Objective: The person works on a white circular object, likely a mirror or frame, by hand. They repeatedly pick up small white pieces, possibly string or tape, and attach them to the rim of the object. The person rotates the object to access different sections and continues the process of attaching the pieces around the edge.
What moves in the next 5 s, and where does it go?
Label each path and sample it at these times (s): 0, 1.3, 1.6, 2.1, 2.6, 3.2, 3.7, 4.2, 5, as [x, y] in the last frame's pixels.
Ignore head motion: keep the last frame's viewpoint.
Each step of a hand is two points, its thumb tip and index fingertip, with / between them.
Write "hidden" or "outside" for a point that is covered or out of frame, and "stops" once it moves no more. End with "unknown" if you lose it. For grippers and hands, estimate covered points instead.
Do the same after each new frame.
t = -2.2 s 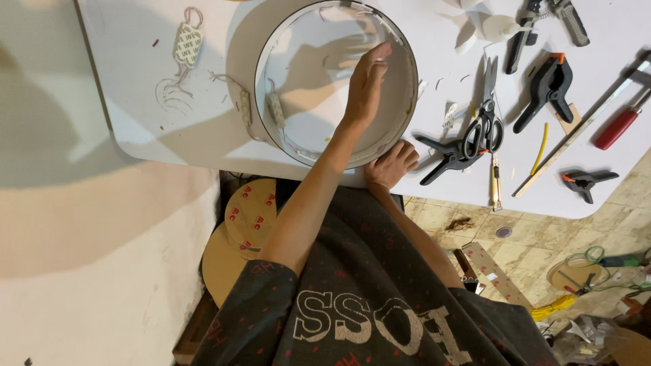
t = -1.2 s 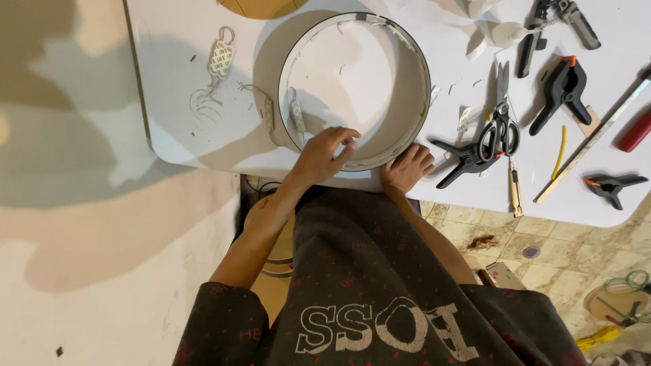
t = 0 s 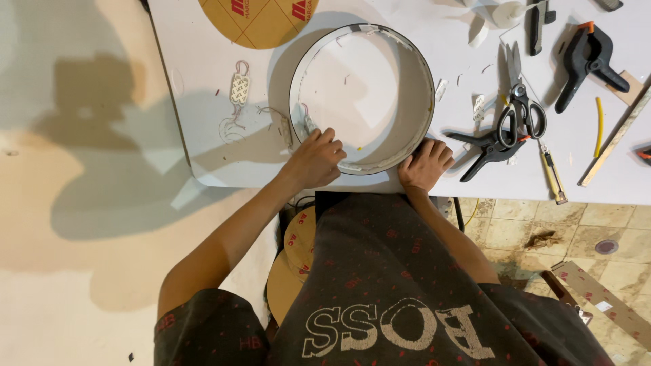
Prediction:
red lighter: hidden [414, 150] [413, 147] [413, 147] [447, 123] [443, 112] stops
single white LED module with wires: [308, 124] [308, 124] [308, 124] [308, 124] [308, 124] [308, 124] [308, 124] [322, 143] [312, 133]
left hand: [335, 165]/[336, 161] [325, 76]/[315, 66] [342, 88]/[339, 82] [311, 198]/[318, 195] [293, 164]/[292, 151] [292, 138]/[274, 120] [294, 145]/[276, 123] [285, 114]/[283, 100] [304, 133]/[303, 135]
right hand: [406, 158]/[429, 143] [408, 158]/[424, 147] [407, 155]/[423, 146] [408, 156]/[423, 145] [445, 129]/[448, 115] [383, 172]/[367, 159] [363, 185]/[364, 172] [314, 151]/[313, 136] [310, 141]/[308, 140]

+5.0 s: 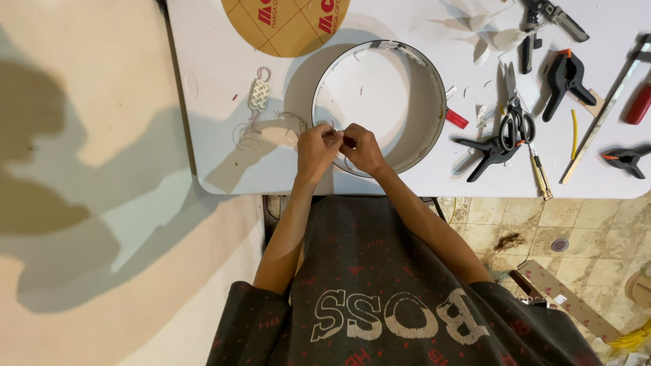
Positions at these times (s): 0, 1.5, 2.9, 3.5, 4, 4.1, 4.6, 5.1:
small white backing paper strip: hidden hidden hidden hidden hidden hidden [365, 148] [402, 147]
left hand: [341, 133]/[337, 136] [344, 135]/[343, 127] [347, 133]/[347, 124] [345, 126]/[345, 122] [339, 126]/[341, 122] [341, 127]/[342, 123] [337, 126]/[340, 124] [345, 127]/[349, 128]
right hand: [339, 143]/[338, 141] [341, 145]/[338, 138] [347, 138]/[347, 132] [345, 136]/[346, 130] [345, 135]/[347, 135] [345, 134]/[346, 135] [365, 149]/[365, 153] [404, 146]/[402, 138]

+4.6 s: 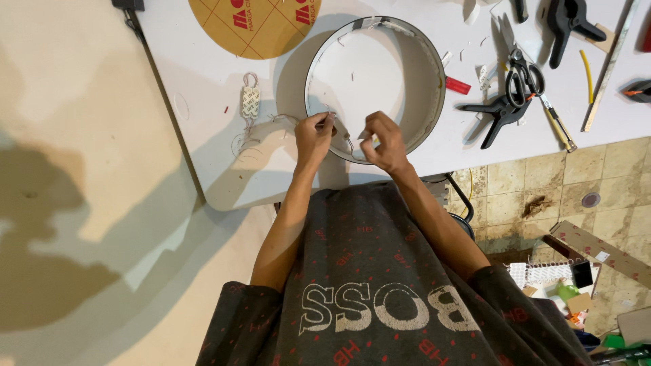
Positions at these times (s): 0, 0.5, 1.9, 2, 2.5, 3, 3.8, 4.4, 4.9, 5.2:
white circular frame with black rim: [375, 89] [375, 89] [375, 89] [374, 90] [363, 98] stops
single white LED module with wires: [339, 127] [345, 125] [340, 147] [340, 150] [371, 163] [357, 159] [363, 162] stops
small white backing paper strip: [365, 134] [403, 126] [448, 109] stops
left hand: [331, 115]/[334, 113] [339, 114]/[344, 114] [339, 156]/[330, 138] [339, 157]/[332, 140] [369, 164]/[365, 161] [356, 164]/[351, 157] [358, 161]/[349, 162] [365, 161]/[352, 164] [370, 166]/[362, 164] [365, 166]/[356, 162]
right hand: [365, 133]/[366, 137] [405, 122]/[402, 114] [419, 135]/[449, 120] [409, 139]/[439, 126] [425, 103]/[442, 80] [381, 168]/[377, 157] [381, 167]/[381, 164] [378, 165]/[379, 167] [384, 162]/[380, 162] [383, 166]/[381, 159]

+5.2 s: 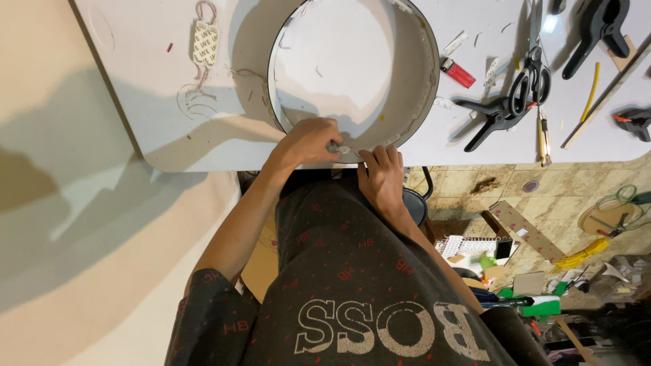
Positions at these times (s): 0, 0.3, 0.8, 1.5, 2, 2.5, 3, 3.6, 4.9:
left hand: [340, 156]/[331, 149] [341, 152]/[327, 152] [345, 153]/[345, 142] [349, 155]/[349, 148] [354, 161]/[345, 155] [331, 161]/[344, 152] [338, 154]/[340, 151] [337, 155]/[338, 155] [273, 103]/[268, 73]
right hand: [361, 161]/[360, 154] [360, 161]/[358, 159] [362, 157]/[360, 156] [367, 155]/[363, 155] [368, 154]/[362, 154] [365, 154]/[361, 154] [363, 165]/[368, 144] [360, 157]/[363, 157] [341, 157]/[340, 156]

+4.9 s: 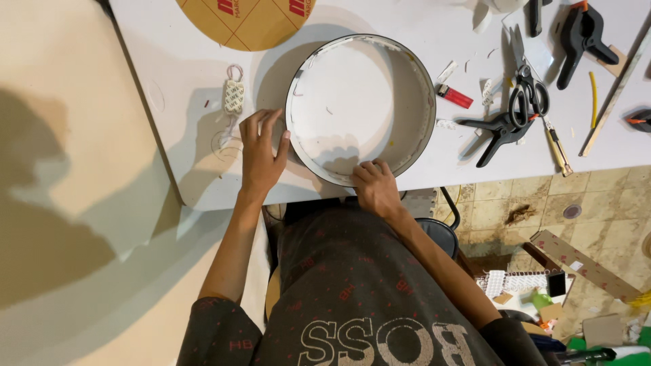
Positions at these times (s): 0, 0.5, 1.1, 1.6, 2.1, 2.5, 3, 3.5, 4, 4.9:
white circular frame with black rim: [360, 110] [357, 109] [356, 100] [358, 95] stops
bunch of white LED modules with wires: [234, 97] [234, 97] [234, 97] [233, 96] [311, 188] [325, 196] [329, 178] [350, 176] [341, 154] [399, 142]
yellow utility knife: [557, 149] [557, 149] [557, 149] [557, 149] [557, 149] [557, 149] [557, 149] [557, 149] [557, 149] [517, 148]
left hand: [287, 132]/[281, 107] [292, 141]/[280, 128] [250, 148]/[247, 143] [241, 104]/[231, 96] [310, 192]/[311, 186] [326, 200]/[327, 198] [336, 184]/[336, 184] [356, 174]/[355, 182] [344, 159]/[342, 161] [414, 154]/[408, 138]
right hand: [353, 180]/[352, 180] [357, 180]/[357, 176] [402, 176]/[390, 161] [392, 204]/[382, 194] [325, 202]/[321, 176] [334, 205]/[332, 189] [341, 190]/[341, 179] [470, 129]/[470, 124] [478, 137]/[479, 128] [517, 163]/[524, 143]

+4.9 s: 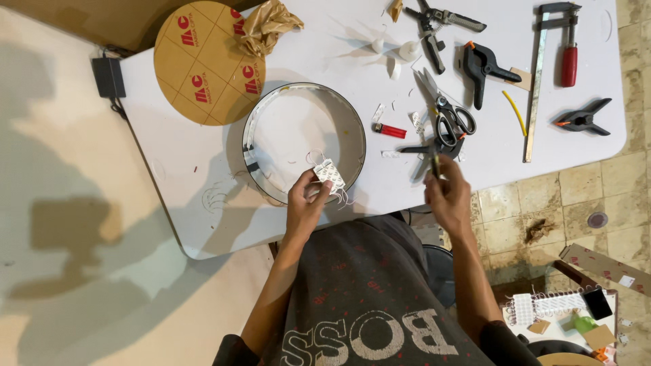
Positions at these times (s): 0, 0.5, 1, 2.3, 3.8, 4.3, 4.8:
bunch of white LED modules with wires: [329, 176] [350, 163] [388, 177] [394, 148] [391, 146] stops
yellow utility knife: [436, 166] [363, 172] [395, 184] [399, 158] [398, 150] stops
left hand: [331, 183]/[328, 172] [354, 175]/[347, 154] [389, 182]/[387, 178] [388, 151]/[384, 146] [389, 145]/[384, 143] stops
right hand: [432, 178]/[432, 160] [371, 192]/[364, 162] [407, 208]/[399, 176] [403, 179]/[404, 150] [406, 169]/[403, 146] stops

